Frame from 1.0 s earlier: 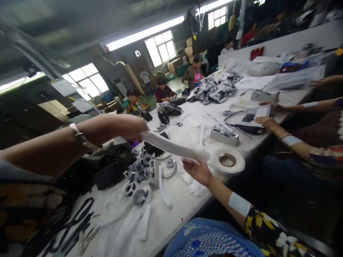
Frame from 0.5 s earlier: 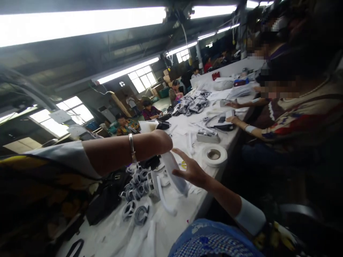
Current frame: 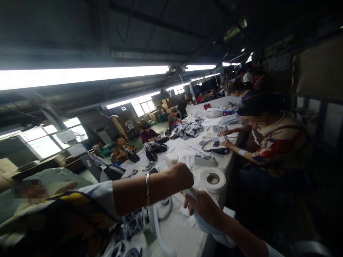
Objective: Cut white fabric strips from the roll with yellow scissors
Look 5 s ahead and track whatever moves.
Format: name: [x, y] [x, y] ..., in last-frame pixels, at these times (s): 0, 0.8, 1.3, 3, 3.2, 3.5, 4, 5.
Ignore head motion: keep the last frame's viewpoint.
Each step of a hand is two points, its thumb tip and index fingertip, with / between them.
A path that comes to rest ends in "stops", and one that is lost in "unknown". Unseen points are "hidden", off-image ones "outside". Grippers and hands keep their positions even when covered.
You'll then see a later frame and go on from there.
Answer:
bundle of white fabric strips: [206, 218] [200, 203] [206, 186] [227, 158] [222, 156] [221, 163] [220, 171] [211, 167]
left hand: [182, 179]/[181, 185] [184, 173]/[189, 169] [196, 161]/[200, 161] [221, 132]/[221, 134] [219, 132]/[218, 134] [217, 139]/[217, 139] [221, 147]/[221, 149] [215, 168]/[215, 172]
right hand: [186, 194]/[185, 205] [198, 213]/[194, 217] [204, 195]/[200, 200] [232, 185]/[230, 191] [226, 186]/[224, 191] [221, 187]/[218, 192] [219, 188]/[216, 194] [217, 202]/[216, 204]

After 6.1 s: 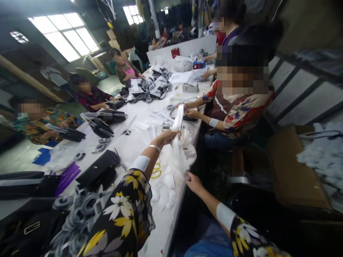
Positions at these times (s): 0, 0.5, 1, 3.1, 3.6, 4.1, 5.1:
bundle of white fabric strips: [177, 139] [182, 134] [184, 151] hidden [185, 161] stops
left hand: [180, 129]/[180, 132] [186, 138]/[187, 140] [186, 151]/[189, 153] unknown
right hand: [186, 178]/[185, 173] [181, 150]/[177, 149] [181, 168]/[176, 173] unknown

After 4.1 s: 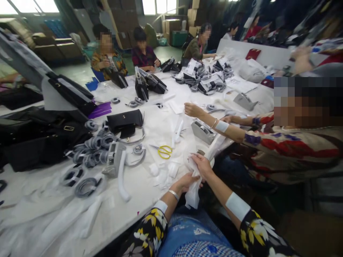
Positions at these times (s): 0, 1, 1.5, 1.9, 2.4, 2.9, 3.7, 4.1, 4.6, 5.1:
right hand: [192, 156]/[191, 154] [178, 153]/[178, 154] [180, 151]/[177, 151] [185, 153]/[182, 152] unknown

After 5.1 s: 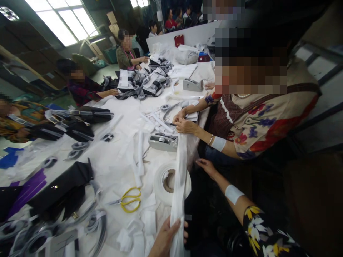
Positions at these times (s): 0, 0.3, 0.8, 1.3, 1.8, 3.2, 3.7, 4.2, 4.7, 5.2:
bundle of white fabric strips: [180, 189] [180, 195] [179, 199] [181, 195] [182, 190] [177, 182] [182, 173] [181, 176] [180, 180] [180, 175]
yellow scissors: [128, 201] [128, 201] [128, 201] [128, 201] [128, 201] [128, 201] [127, 201] [161, 236] [210, 236] [203, 225]
left hand: [180, 217]/[183, 219] [180, 218]/[184, 219] [181, 221]/[184, 215] [181, 225]/[185, 214] [186, 227]/[190, 215] [180, 220]/[184, 216] [177, 214]/[177, 203] unknown
right hand: [196, 161]/[196, 160] [197, 173]/[197, 173] [182, 194]/[183, 195] [181, 196]/[186, 192] [180, 197]/[183, 201] [169, 197]/[175, 201] [130, 200]/[125, 196] [147, 251]/[153, 212] [198, 242]/[200, 234] [195, 237]/[193, 230]

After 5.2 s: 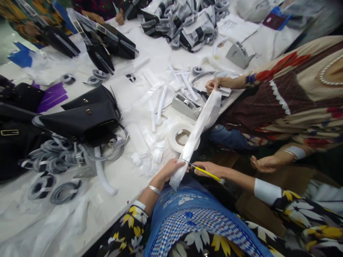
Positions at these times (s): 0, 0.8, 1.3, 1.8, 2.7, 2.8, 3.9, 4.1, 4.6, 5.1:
yellow scissors: [201, 170] [201, 171] [200, 172] [200, 171] [202, 170] [201, 169] [197, 168] [201, 172] [196, 167] [194, 167]
right hand: [195, 173]/[191, 170] [195, 175]/[193, 173] [192, 174]/[191, 173] [191, 174]/[190, 172] [192, 172]/[193, 172] [192, 172]/[191, 171] [188, 172]/[191, 172] [189, 173]/[192, 174] [188, 172]/[191, 173] [186, 170]/[188, 171]

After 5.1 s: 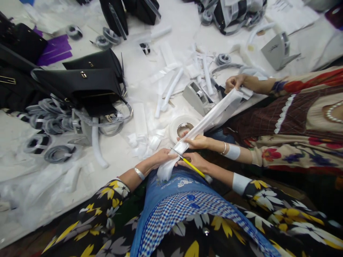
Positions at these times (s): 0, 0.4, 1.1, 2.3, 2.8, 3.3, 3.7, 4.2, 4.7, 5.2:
bundle of white fabric strips: [197, 131] [198, 130] [197, 131] [158, 161] [109, 178] [76, 205] [68, 197] [89, 184] [113, 173] [144, 169]
yellow scissors: [189, 164] [191, 164] [195, 168] [186, 160] [148, 163] [131, 150] stops
left hand: [180, 156]/[179, 161] [181, 156]/[180, 161] [182, 158]/[181, 162] [161, 148]/[164, 150] [91, 166]/[99, 162] [55, 198]/[65, 193] [50, 183]/[67, 177] [77, 167]/[89, 164] [106, 157]/[113, 157] [137, 136]/[138, 131]
right hand: [180, 165]/[181, 166] [181, 165]/[181, 165] [183, 167]/[187, 168] [178, 161]/[177, 155] [145, 167]/[144, 157] [128, 156]/[126, 146] [54, 193]/[62, 179] [82, 190]/[90, 184] [109, 179]/[112, 178] [143, 178]/[145, 173]

